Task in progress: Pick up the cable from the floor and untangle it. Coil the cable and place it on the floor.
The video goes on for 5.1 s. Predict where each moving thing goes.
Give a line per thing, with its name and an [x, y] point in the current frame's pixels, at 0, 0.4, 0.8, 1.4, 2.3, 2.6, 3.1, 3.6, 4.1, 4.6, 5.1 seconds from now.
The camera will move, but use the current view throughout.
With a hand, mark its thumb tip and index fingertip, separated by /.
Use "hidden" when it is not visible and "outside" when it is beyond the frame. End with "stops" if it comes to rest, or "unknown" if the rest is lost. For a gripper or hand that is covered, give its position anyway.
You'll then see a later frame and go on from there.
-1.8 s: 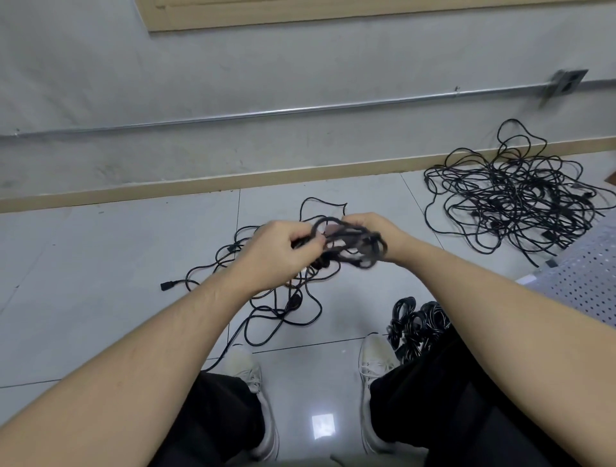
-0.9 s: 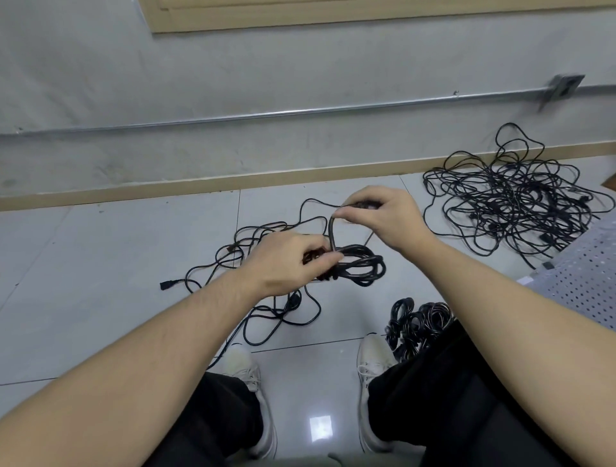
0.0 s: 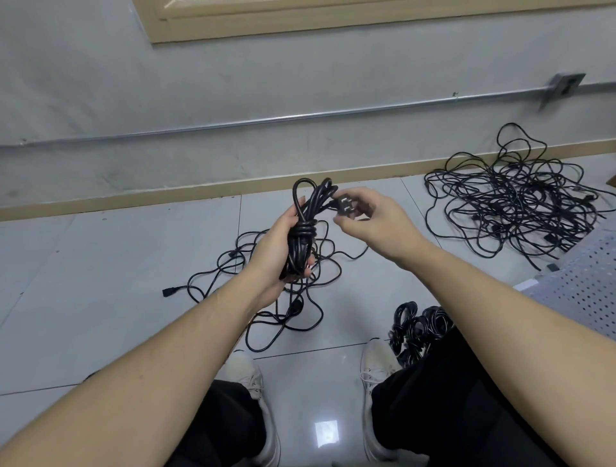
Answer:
bundled black power cable: [304, 229] [302, 236] [311, 238] [312, 236] [302, 217] [309, 220] [332, 232] [319, 223] [322, 231] [404, 241] [442, 301]
left hand: [298, 219]/[316, 196] [302, 228]/[321, 235] [327, 220]/[326, 233] [324, 215]/[331, 212] [302, 206]/[305, 209] [306, 210]/[309, 219] [331, 228]/[332, 230] [332, 228]/[325, 229] [333, 228]/[326, 225] [408, 241]/[403, 232] [447, 312]/[438, 313]
right hand: [335, 220]/[331, 200] [324, 213]/[332, 202] [324, 215]/[346, 208] [320, 185]/[343, 197] [330, 189]/[331, 200] [320, 205]/[322, 225] [337, 215]/[345, 223] [334, 205]/[325, 189] [334, 209]/[339, 202] [406, 228]/[412, 207] [449, 306]/[447, 292]

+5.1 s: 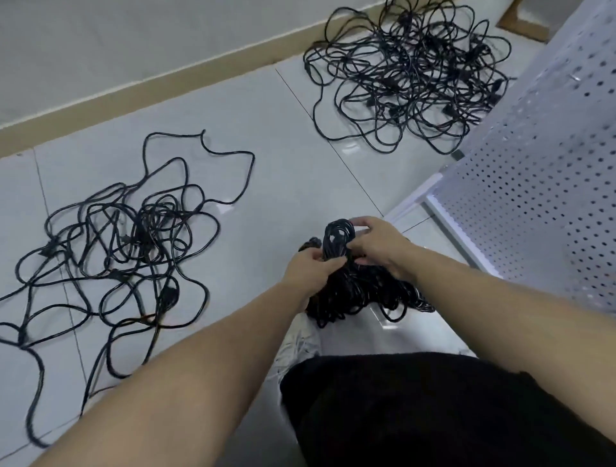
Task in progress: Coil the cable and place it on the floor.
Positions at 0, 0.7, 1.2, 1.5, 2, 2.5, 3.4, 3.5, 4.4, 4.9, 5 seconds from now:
bundled black power cable: [337, 246] [302, 292] hidden hidden hidden hidden hidden hidden hidden hidden hidden
long loose black power cable: [140, 252] [140, 252] [140, 252] [131, 264] [120, 267] [109, 273] outside outside outside [23, 257] [42, 246]
left hand: [346, 257]/[337, 258] [215, 274]/[213, 267] [167, 331]/[166, 315] [173, 321]/[172, 317] [147, 331]/[146, 317] [140, 305]/[128, 317] outside outside outside outside [30, 407]/[43, 333]
right hand: [348, 248]/[344, 227] [256, 252]/[254, 243] [192, 299]/[181, 300] [197, 311]/[188, 303] [177, 304]/[185, 303] [184, 296]/[180, 285] outside/[4, 200] outside/[24, 191] outside outside outside

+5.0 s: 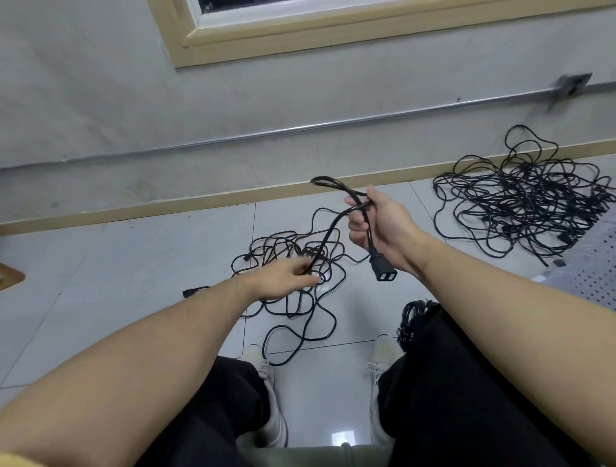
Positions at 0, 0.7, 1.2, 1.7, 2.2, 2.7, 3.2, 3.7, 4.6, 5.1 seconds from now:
long loose black power cable: [329, 231] [315, 256] [316, 229] [312, 258] [313, 230] [313, 258] [300, 252] [324, 233] [319, 231] [310, 239]
left hand: [321, 280]/[314, 265] [306, 260]/[309, 241] [263, 259]/[254, 272] [312, 260]/[296, 273] [267, 266]/[252, 279] [314, 267]/[300, 277] [275, 260]/[263, 264] [309, 232]/[301, 247] [283, 235]/[265, 249] [267, 263]/[272, 261]
right hand: [367, 189]/[346, 203] [313, 260]/[313, 248] [371, 221]/[374, 234] [312, 258]/[307, 239] [354, 237]/[364, 236] [310, 263]/[308, 255] [326, 253]/[339, 265] [328, 257]/[347, 259] [352, 245]/[355, 233] [341, 217]/[376, 230]

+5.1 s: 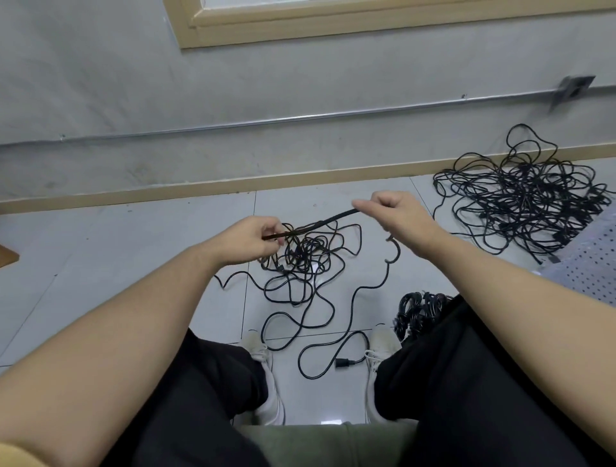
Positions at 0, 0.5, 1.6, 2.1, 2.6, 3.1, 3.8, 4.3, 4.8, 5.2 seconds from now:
long loose black power cable: [318, 224] [317, 219] [330, 217] [319, 227] [331, 208] [316, 224] [333, 210] [309, 215] [339, 198] [332, 210]
left hand: [275, 247]/[280, 245] [292, 211]/[284, 227] [291, 215]/[291, 224] [308, 259]/[302, 257] [275, 215]/[264, 230] [305, 241]/[306, 235] [291, 208]/[278, 219] [306, 259]/[304, 253] [286, 212]/[281, 216] [274, 193]/[277, 176]
right hand: [352, 202]/[387, 216] [373, 191]/[369, 212] [375, 212]/[372, 223] [337, 211]/[358, 226] [399, 191]/[408, 208] [316, 219]/[335, 235] [387, 205]/[392, 219] [323, 204]/[326, 223] [401, 175]/[401, 191] [374, 209]/[375, 190]

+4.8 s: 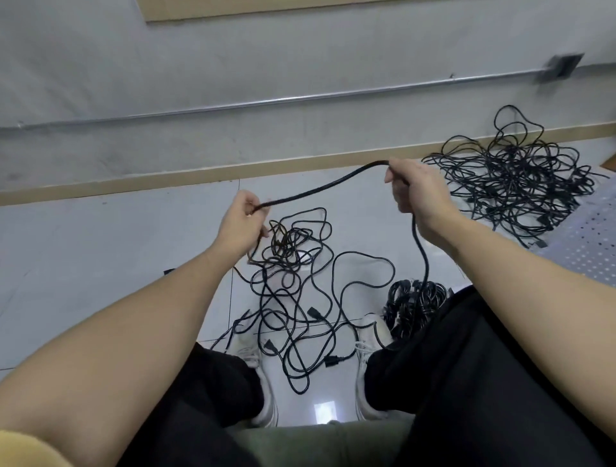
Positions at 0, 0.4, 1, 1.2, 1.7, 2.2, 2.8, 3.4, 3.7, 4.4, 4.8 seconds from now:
long loose black power cable: [323, 188] [316, 201] [313, 201] [309, 210] [306, 225] [311, 222] [306, 233] [322, 199] [311, 226] [331, 202] [314, 221]
left hand: [266, 204]/[261, 208] [252, 183]/[255, 165] [280, 231]/[276, 235] [263, 220]/[247, 238] [305, 212]/[284, 229] [297, 247]/[273, 258] [313, 236]/[284, 240] [273, 221]/[254, 237] [295, 232]/[292, 231] [294, 232]/[282, 242] [300, 228]/[308, 206]
right hand: [390, 161]/[390, 179] [361, 199]/[362, 178] [353, 176]/[375, 198] [366, 184]/[388, 204] [325, 249]/[318, 206] [347, 181]/[358, 204] [312, 247]/[307, 246] [386, 188]/[399, 209] [326, 238]/[314, 222] [367, 224]/[372, 203] [310, 240]/[300, 217]

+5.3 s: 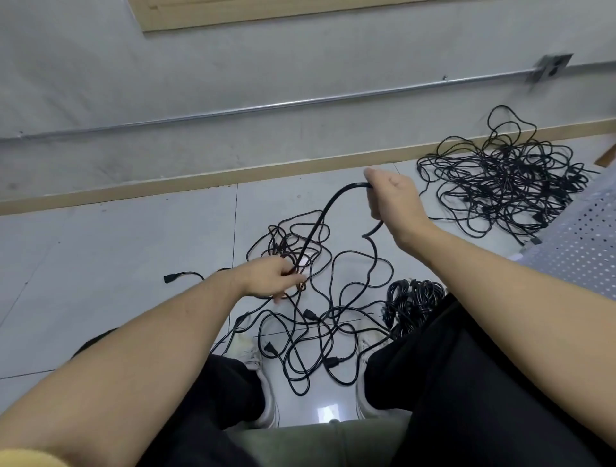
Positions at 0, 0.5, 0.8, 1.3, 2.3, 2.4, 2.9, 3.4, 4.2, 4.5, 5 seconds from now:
long loose black power cable: [323, 212] [311, 228] [303, 218] [325, 195] [323, 235] [311, 247] [310, 194] [339, 213] [311, 193] [329, 192] [298, 213]
left hand: [306, 275]/[283, 288] [301, 236]/[316, 203] [320, 267]/[308, 261] [300, 247]/[291, 244] [280, 222]/[271, 220] [285, 221]/[286, 206] [307, 259]/[311, 248] [294, 241]/[300, 223] [311, 250]/[312, 261] [309, 225]/[297, 244] [289, 250]/[289, 249]
right hand: [369, 177]/[386, 190] [305, 237]/[305, 242] [319, 211]/[316, 225] [362, 199]/[379, 171] [359, 187]/[366, 196] [338, 194]/[340, 208] [328, 200]/[328, 216] [361, 219]/[381, 186] [343, 182]/[346, 199] [353, 207]/[362, 179] [314, 214]/[304, 214]

